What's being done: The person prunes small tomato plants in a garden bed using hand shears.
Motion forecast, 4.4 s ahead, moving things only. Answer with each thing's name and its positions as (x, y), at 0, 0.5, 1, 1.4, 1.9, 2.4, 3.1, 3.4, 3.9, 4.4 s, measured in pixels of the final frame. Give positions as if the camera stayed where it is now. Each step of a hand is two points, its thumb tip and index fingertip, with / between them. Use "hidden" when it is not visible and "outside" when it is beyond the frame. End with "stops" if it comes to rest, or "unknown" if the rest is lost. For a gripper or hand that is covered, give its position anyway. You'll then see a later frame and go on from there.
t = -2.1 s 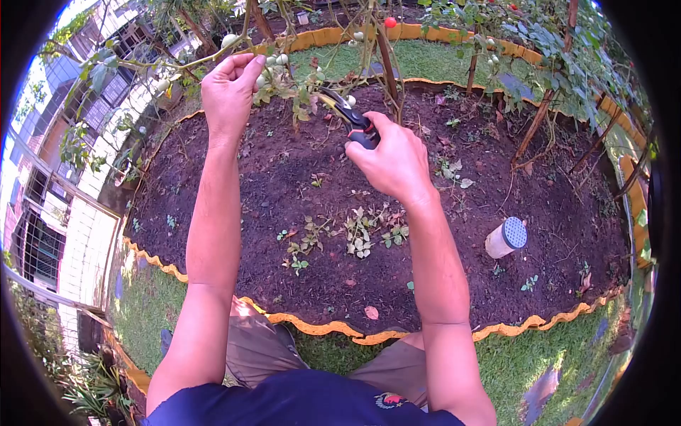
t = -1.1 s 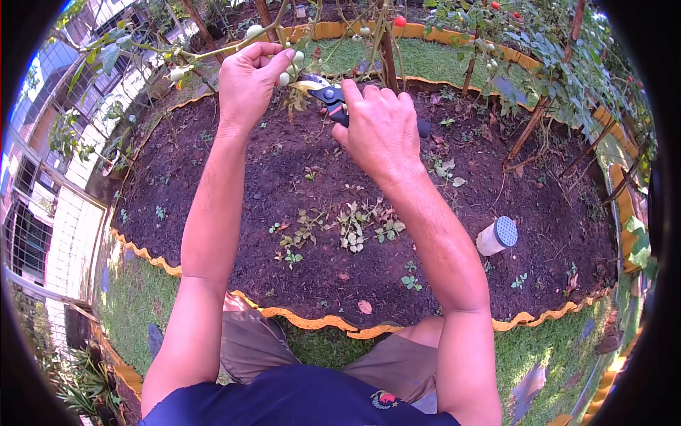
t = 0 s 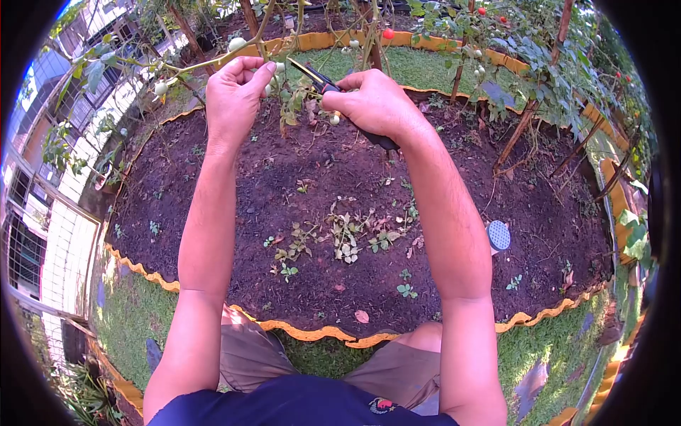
black-handled pruning shears: (333, 93) (328, 94) (414, 129) (388, 131) (393, 113) (385, 107) (396, 118) (396, 111) (377, 108) (378, 110)
left hand: (272, 64)/(269, 66) (272, 67)/(268, 66) (291, 57)/(285, 58) (315, 53)/(311, 54) (347, 65)/(331, 54) (336, 91)/(338, 80) (338, 90)/(338, 80) (329, 92)/(326, 79) (338, 93)/(332, 80) (340, 85)/(330, 82)
right hand: (327, 105)/(340, 106) (323, 108)/(333, 110) (409, 142)/(421, 134) (384, 137)/(388, 144) (389, 127)/(401, 124) (384, 126)/(392, 103) (393, 140)/(406, 115) (391, 132)/(407, 110) (371, 129)/(385, 102) (373, 132)/(387, 106)

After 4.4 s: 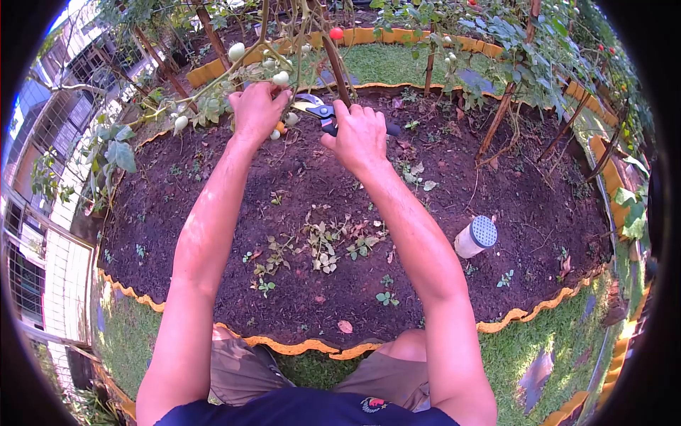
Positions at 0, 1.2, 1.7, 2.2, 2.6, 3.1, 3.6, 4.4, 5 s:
black-handled pruning shears: (332, 114) (357, 124) (364, 134) (372, 136) (372, 141) (364, 98) (349, 80) (339, 96) (335, 106)
tomato branch with yellowing leaves: hidden hidden (219, 98) (239, 102) (239, 112) stops
left hand: (288, 93)/(280, 91) (271, 98)/(265, 80) (280, 106)/(264, 95) (246, 130)/(238, 116) (339, 144)/(340, 138) (313, 84)/(321, 72) (305, 75)/(318, 61) (304, 82)/(311, 73) (313, 84)/(316, 80)
right hand: (328, 138)/(341, 108) (351, 143)/(370, 125) (357, 152)/(368, 142) (365, 151)/(376, 142) (365, 151)/(377, 140) (360, 116)/(377, 93) (349, 99)/(358, 68) (337, 114)/(349, 84) (327, 120)/(344, 96)

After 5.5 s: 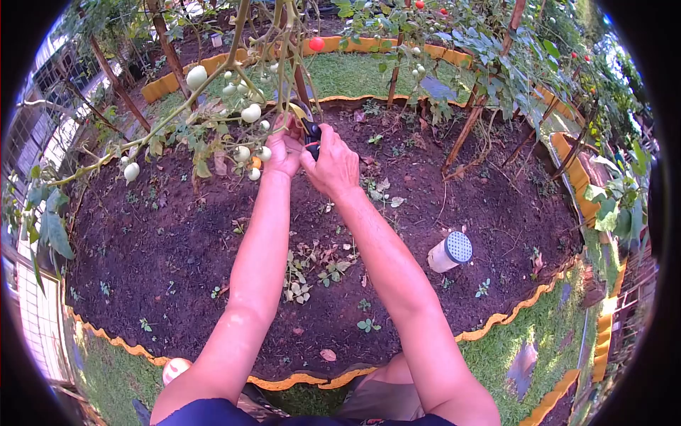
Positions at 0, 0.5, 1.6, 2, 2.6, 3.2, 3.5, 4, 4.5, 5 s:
black-handled pruning shears: (311, 133) (362, 173) (261, 235) (253, 227) (272, 228) (237, 209) (241, 200) (226, 199) (227, 212) (224, 207)
tomato branch with yellowing leaves: (199, 144) (199, 144) (199, 144) (199, 144) (199, 144) (199, 144) (162, 138) (172, 160) (183, 183) (176, 187)
left hand: (286, 116)/(287, 112) (299, 229)/(291, 206) (214, 181)/(213, 173) (213, 182)/(213, 174) (237, 214)/(234, 210) (204, 150)/(198, 139) (185, 164)/(184, 148) (186, 177)/(188, 161) (185, 190)/(178, 173) (181, 197)/(175, 184)
right hand: (307, 151)/(324, 128) (354, 185)/(372, 171) (255, 237)/(259, 236) (243, 222)/(251, 226) (263, 227)/(267, 227) (223, 213)/(245, 199) (225, 201)/(243, 191) (208, 207)/(232, 189) (209, 219)/(230, 192) (206, 219)/(224, 192)

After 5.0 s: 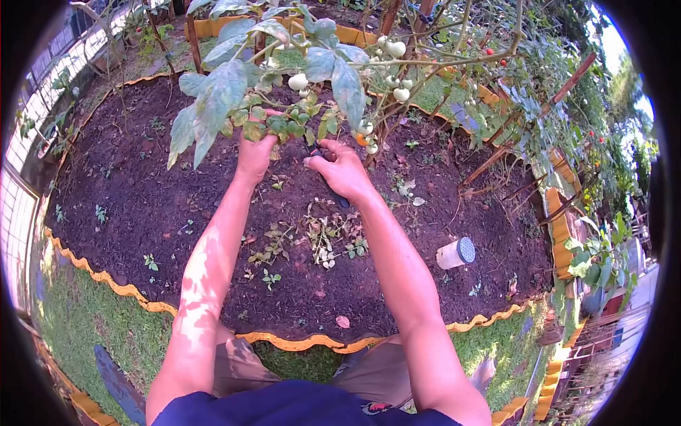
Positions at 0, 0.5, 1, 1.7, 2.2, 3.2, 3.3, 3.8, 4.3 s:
black-handled pruning shears: (325, 157) (319, 155) (317, 156) (312, 152) (330, 156) (336, 187) (335, 191) (339, 193) (332, 192)
tomato branch with yellowing leaves: (285, 121) (283, 128) (280, 126) (283, 117) (294, 107) (320, 86) stops
left hand: (279, 133)/(279, 118) (274, 139)/(271, 121) (264, 136)/(269, 123) (266, 139)/(268, 125) (287, 148)/(285, 137) (316, 108)/(316, 104) (321, 75)/(320, 68) (332, 72)/(326, 55) (318, 69)/(311, 68)
right hand: (309, 162)/(321, 143) (304, 163)/(312, 143) (304, 164)/(315, 143) (305, 163)/(317, 149) (324, 170)/(338, 155) (333, 196)/(341, 183) (331, 200)/(338, 189) (335, 200)/(339, 189) (327, 199)/(331, 189)

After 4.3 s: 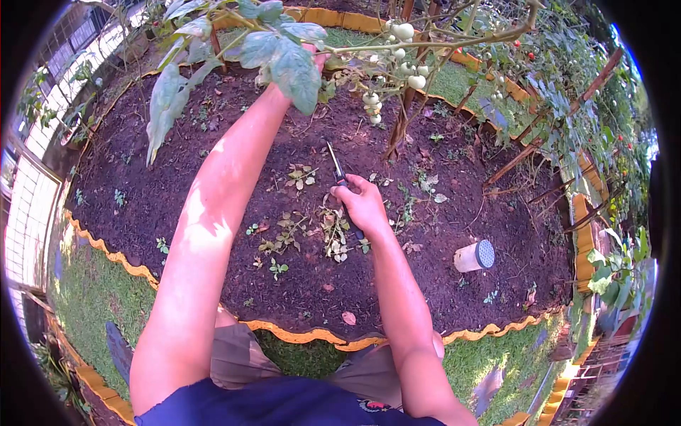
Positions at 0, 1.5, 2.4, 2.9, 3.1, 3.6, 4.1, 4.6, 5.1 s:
black-handled pruning shears: (343, 183) (304, 132) (307, 149) (347, 184) (360, 185) (367, 170) (363, 150) (361, 147) (364, 196)
tomato branch with yellowing leaves: (335, 77) (282, 80) (284, 83) (302, 80) (309, 79) (328, 76) (322, 83) stops
left hand: (329, 56)/(323, 55) (290, 73)/(291, 73) (299, 74)/(299, 75) (318, 101)/(326, 93) (325, 119)/(327, 115) (361, 92)/(351, 83) (346, 104)/(343, 99) (341, 110)/(338, 107) (305, 80)/(309, 84)
right hand: (335, 191)/(343, 181) (310, 107)/(293, 119) (314, 135)/(295, 140) (349, 176)/(340, 178) (357, 177)/(353, 177) (357, 165)/(359, 166) (351, 149)/(366, 145) (351, 150)/(363, 146) (355, 190)/(356, 191)

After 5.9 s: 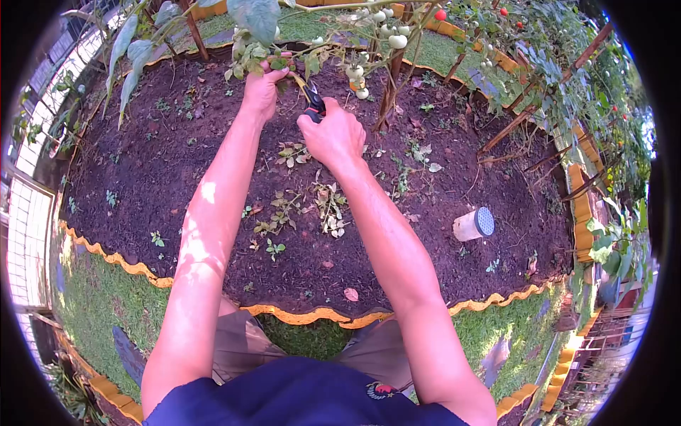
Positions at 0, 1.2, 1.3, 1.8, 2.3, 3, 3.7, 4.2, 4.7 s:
black-handled pruning shears: (315, 104) (331, 123) (337, 141) (326, 158) (332, 148) (341, 111) (345, 119) (345, 114) (359, 118)
tomato branch with yellowing leaves: (268, 62) (267, 37) (267, 37) (278, 51) (291, 67) (298, 99) (306, 107) (310, 115) (301, 94)
left hand: (287, 69)/(288, 54) (280, 96)/(280, 83) (245, 66)/(251, 66) (217, 13)/(250, 7) (274, 81)/(272, 62) (285, 122)/(294, 109) (285, 130)/(301, 115) (286, 135)/(311, 107) (288, 112)/(295, 87)
right hand: (308, 120)/(323, 114) (325, 138)/(338, 133) (330, 153)/(344, 142) (318, 167)/(331, 151) (324, 156)/(335, 143) (328, 132)/(355, 126) (348, 139)/(363, 119) (356, 121)/(362, 115) (356, 138)/(373, 121)

